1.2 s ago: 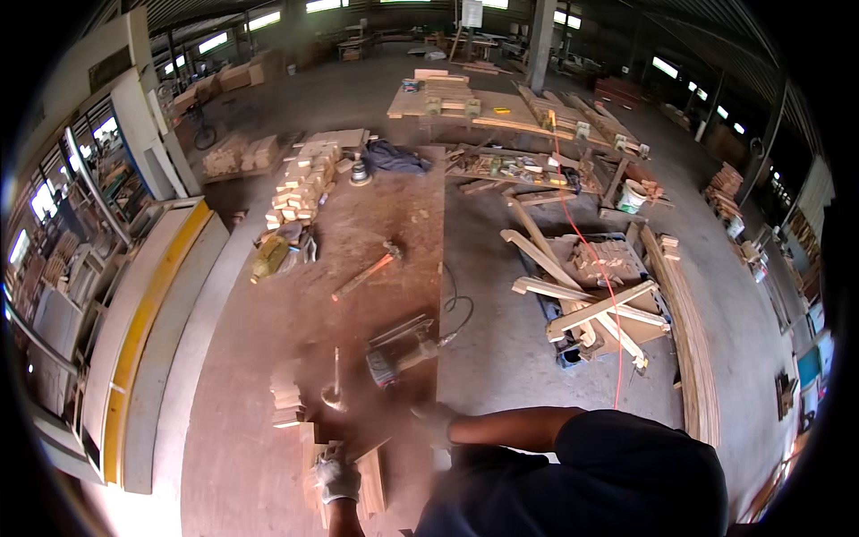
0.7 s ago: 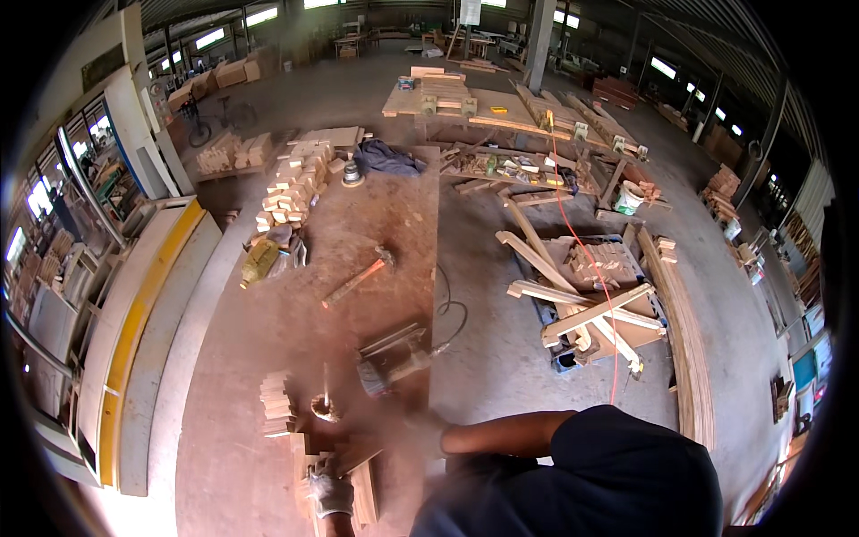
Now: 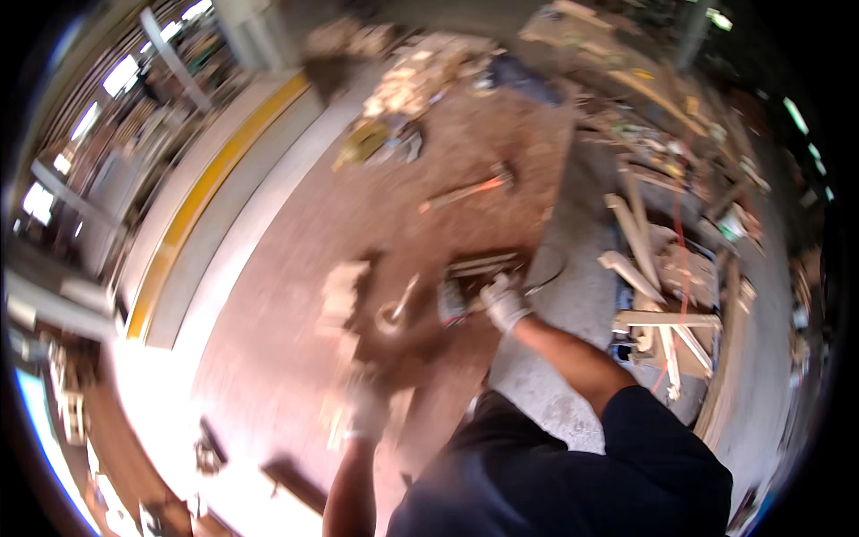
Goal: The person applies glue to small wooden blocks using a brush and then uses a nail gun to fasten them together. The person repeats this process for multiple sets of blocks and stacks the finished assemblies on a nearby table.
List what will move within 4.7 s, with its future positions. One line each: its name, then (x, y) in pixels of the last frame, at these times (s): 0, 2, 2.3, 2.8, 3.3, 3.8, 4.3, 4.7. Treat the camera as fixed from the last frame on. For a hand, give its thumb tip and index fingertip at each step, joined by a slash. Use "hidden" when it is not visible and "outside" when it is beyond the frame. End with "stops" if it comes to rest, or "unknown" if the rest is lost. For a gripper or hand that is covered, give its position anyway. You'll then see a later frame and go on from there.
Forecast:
long glue brush: (405, 297) (405, 297) (405, 297) (405, 297) (398, 313) (388, 324) (399, 310) (417, 303)
small wooden block: hidden (402, 392) (399, 392) (395, 393) (373, 391) (369, 388) (365, 381) (368, 361)
left hand: (380, 391)/(382, 375) (423, 404)/(380, 375) (429, 412)/(402, 380) (404, 407)/(391, 387) (368, 404)/(380, 391) (361, 401)/(377, 388) (372, 392)/(377, 379) (367, 378)/(373, 368)
right hand: (488, 299)/(490, 296) (432, 378)/(430, 386) (427, 392)/(428, 394) (420, 340)/(426, 327) (393, 314)/(397, 312) (384, 323)/(392, 321) (394, 307)/(401, 313) (430, 281)/(428, 291)

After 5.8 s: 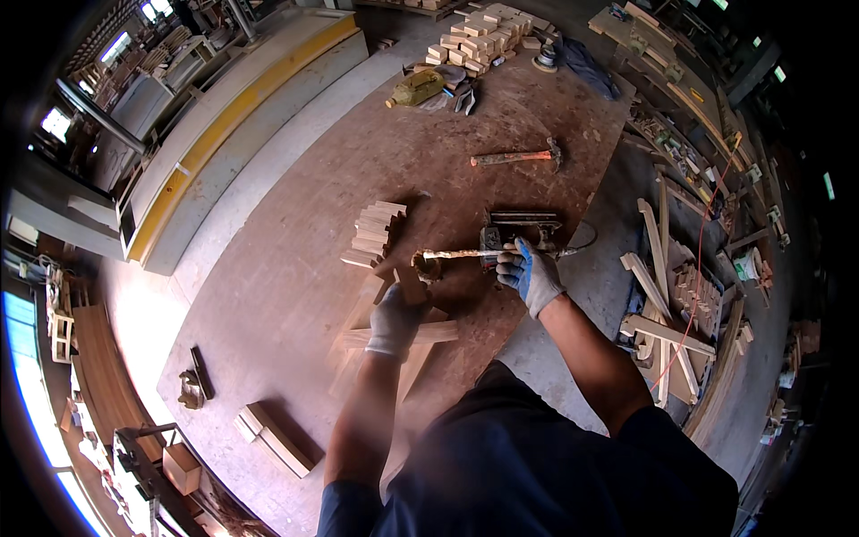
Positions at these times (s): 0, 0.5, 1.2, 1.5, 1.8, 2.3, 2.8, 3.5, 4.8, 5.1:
long glue brush: (483, 254) (486, 256) (482, 266) (482, 259) (483, 265) (485, 286) (488, 258) (494, 286) (496, 268) (489, 287)
left hand: (405, 288)/(412, 281) (406, 287)/(412, 276) (433, 304)/(429, 283) (428, 305)/(429, 285) (433, 308)/(427, 286) (436, 307)/(419, 284) (426, 309)/(420, 284) (413, 305)/(415, 285) (411, 305)/(416, 290) (415, 305)/(407, 287)
right hand: (520, 237)/(507, 247) (520, 239)/(509, 248) (524, 243)/(509, 246) (523, 240)/(507, 242) (523, 246)/(507, 248) (523, 265)/(508, 268) (531, 250)/(513, 243) (526, 279)/(512, 280) (530, 264)/(517, 259) (520, 294)/(508, 287)

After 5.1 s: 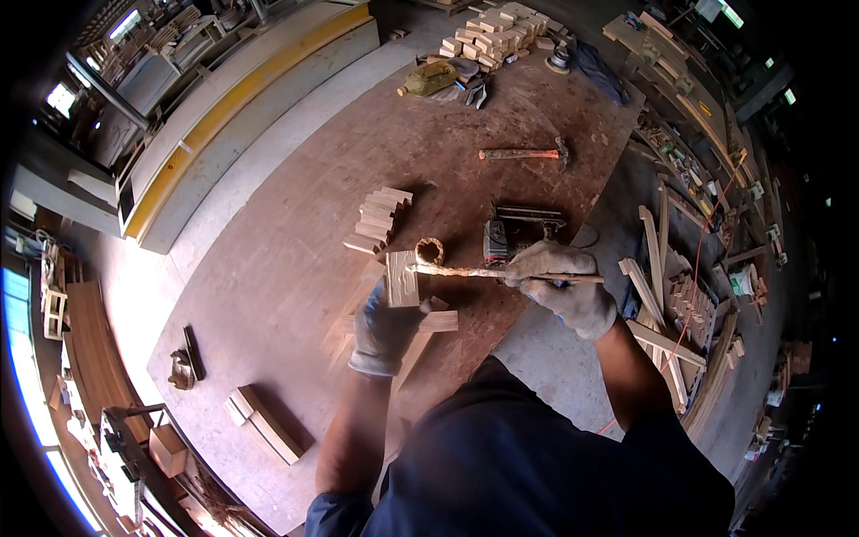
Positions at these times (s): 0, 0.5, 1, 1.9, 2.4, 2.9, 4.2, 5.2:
long glue brush: (503, 274) (499, 269) (493, 277) (496, 296) (499, 288) (485, 292) (455, 236) (455, 234)
small wooden block: (403, 279) (401, 276) (403, 274) (404, 276) (406, 276) (411, 277) (406, 324) (420, 334)
left hand: (419, 292)/(411, 274) (422, 289)/(413, 270) (422, 290)/(413, 268) (416, 288)/(408, 270) (411, 288)/(412, 269) (409, 286)/(416, 272) (413, 337)/(414, 321) (441, 350)/(433, 333)
right hand: (528, 286)/(517, 278) (524, 286)/(513, 281) (517, 292)/(503, 290) (515, 310)/(504, 309) (521, 303)/(508, 302) (506, 303)/(496, 302) (448, 234)/(450, 236) (384, 496)/(360, 485)

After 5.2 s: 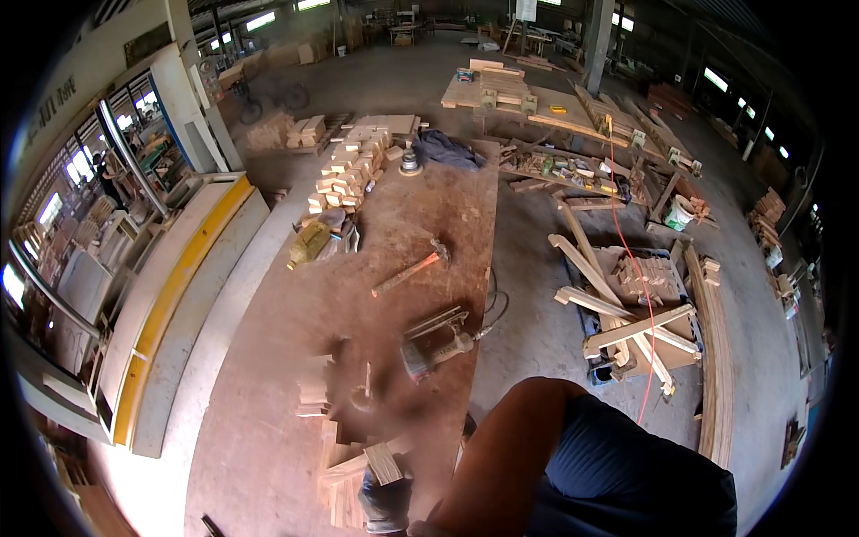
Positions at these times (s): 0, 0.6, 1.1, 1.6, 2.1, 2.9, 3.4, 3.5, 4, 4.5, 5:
small wooden block: (383, 463) (387, 460) (345, 482) (353, 469) (375, 448) (374, 444) (374, 444) (374, 444) (373, 445) (372, 446) hidden
left hand: (407, 468)/(393, 458) (399, 469)/(390, 460) (338, 488)/(339, 471) (367, 482)/(351, 463) (388, 465)/(384, 440) (388, 462)/(389, 440) (389, 462)/(388, 440) (391, 464)/(387, 440) (396, 460)/(388, 439) (396, 456)/(388, 442) (403, 463)/(396, 449)
right hand: outside outside (439, 448)/(434, 428) (404, 458)/(394, 437) (445, 452)/(433, 424) stops

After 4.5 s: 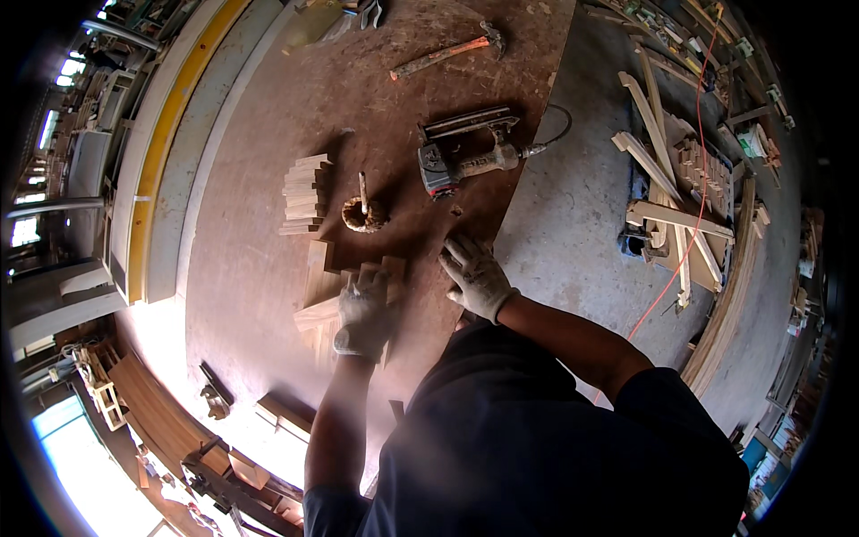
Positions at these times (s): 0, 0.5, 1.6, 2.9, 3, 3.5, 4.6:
pneumatic nail gun: (464, 156) (464, 156) (472, 287) (460, 293) (459, 294) (456, 295) (453, 298)

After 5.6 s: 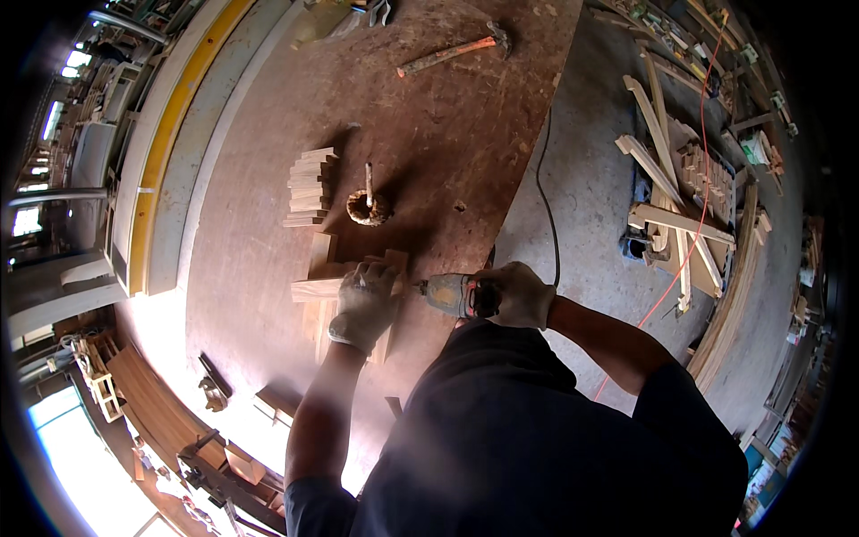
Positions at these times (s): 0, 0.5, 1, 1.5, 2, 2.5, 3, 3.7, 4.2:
pneumatic nail gun: (462, 295) (473, 290) (475, 290) (477, 257) (423, 239) (393, 247) (396, 240) (336, 255) (338, 254)
left hand: (396, 294)/(395, 269) (396, 292)/(396, 267) (385, 288)/(389, 260) (402, 275)/(400, 254) (413, 263)/(417, 248) (419, 256)/(419, 238) (424, 254)/(420, 235) (432, 253)/(426, 242) (439, 251)/(437, 242)
right hand: (473, 312)/(469, 291) (482, 305)/(481, 286) (487, 304)/(481, 288) (485, 282)/(486, 265) (429, 259)/(433, 243) (410, 262)/(421, 250) (415, 263)/(416, 241) (352, 278)/(353, 256) (351, 274)/(359, 250)

